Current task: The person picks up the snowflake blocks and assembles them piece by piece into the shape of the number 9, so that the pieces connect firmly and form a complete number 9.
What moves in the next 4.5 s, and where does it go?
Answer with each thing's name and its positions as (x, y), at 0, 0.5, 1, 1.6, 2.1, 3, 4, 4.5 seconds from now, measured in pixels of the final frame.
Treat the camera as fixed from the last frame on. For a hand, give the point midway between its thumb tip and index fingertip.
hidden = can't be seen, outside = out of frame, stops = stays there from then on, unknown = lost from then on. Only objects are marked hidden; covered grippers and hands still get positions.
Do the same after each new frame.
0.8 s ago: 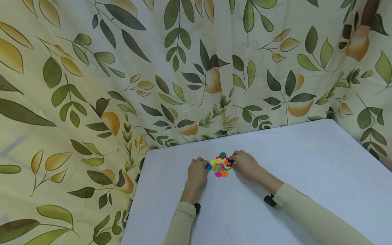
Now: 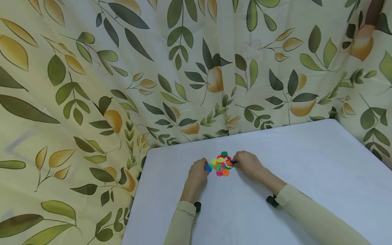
light blue snowflake block: (208, 169) (209, 170) (214, 166) (216, 171) (215, 173) (216, 176) (211, 176) (212, 176)
dark blue snowflake block: (233, 162) (231, 159) (225, 161) (221, 167) (219, 168) (218, 172) (214, 171) (213, 171)
right hand: (240, 163) (241, 159) (234, 161) (231, 167) (229, 168) (227, 171) (230, 171) (231, 173)

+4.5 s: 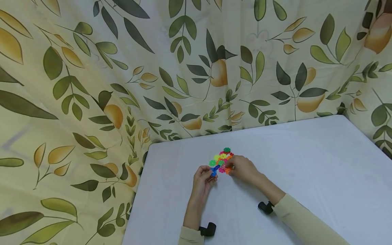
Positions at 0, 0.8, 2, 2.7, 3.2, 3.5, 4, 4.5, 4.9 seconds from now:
light blue snowflake block: (214, 174) (214, 174) (216, 175) (216, 176) (216, 177) (215, 181) (212, 183) stops
dark blue snowflake block: (216, 168) (216, 168) (219, 170) (219, 171) (218, 173) (217, 177) (213, 179) (212, 177) (211, 177)
orange snowflake block: (230, 163) (226, 167) (226, 167) (226, 168) (224, 169) (222, 172) (218, 172) (215, 171) (214, 171)

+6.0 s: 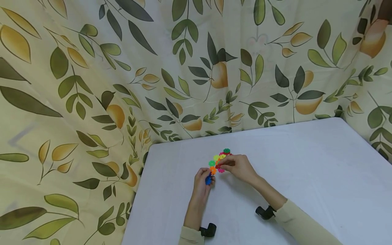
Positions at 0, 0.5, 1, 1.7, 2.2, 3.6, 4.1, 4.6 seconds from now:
dark green snowflake block: hidden hidden hidden hidden hidden (231, 164) (224, 163) (222, 166)
right hand: (227, 166) (226, 169) (227, 170) (227, 171) (226, 167) (238, 165) (232, 161) (229, 164)

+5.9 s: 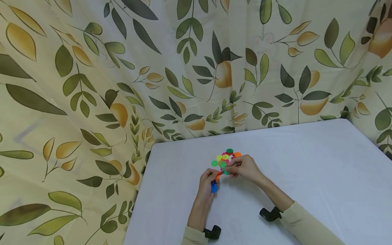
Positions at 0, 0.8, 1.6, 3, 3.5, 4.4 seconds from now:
dark green snowflake block: (225, 171) (220, 166) (217, 167) (217, 169) stops
white snowflake block: hidden hidden (240, 163) (222, 167) stops
right hand: (233, 169) (242, 159) (247, 164) (231, 167) stops

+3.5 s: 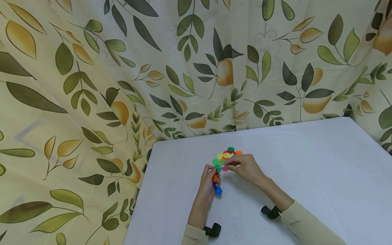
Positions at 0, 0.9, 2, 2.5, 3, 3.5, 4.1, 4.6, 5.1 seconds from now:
light green snowflake block: hidden hidden (237, 160) (236, 162) (229, 162) (226, 164) stops
left hand: (222, 168) (224, 168) (222, 169) (226, 168) (226, 167) (227, 168) stops
right hand: (232, 167) (232, 167) (244, 160) (245, 160) (238, 160) (236, 162) stops

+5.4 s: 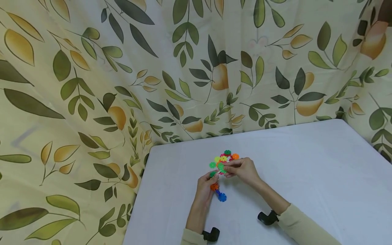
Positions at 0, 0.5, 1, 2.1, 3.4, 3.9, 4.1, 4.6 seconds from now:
light blue snowflake block: (222, 197) (223, 198) (223, 199) (224, 196) (228, 197) (232, 199) (232, 200) (229, 204)
dark blue snowflake block: (218, 193) (219, 194) (219, 195) (219, 192) (222, 195) (225, 196) (226, 197) (223, 200)
orange snowflake block: (214, 187) (215, 188) (215, 189) (214, 186) (216, 192) (218, 193) (219, 194) (217, 197)
dark green snowflake block: (213, 174) (213, 174) (213, 176) (210, 174) (211, 181) (212, 182) stops
pink snowflake block: hidden (242, 160) (242, 160) (242, 160) (226, 164) (222, 169) (222, 171) (221, 173)
right hand: (231, 167) (231, 167) (231, 169) (248, 158) (234, 166) (232, 169) (231, 170) (231, 174)

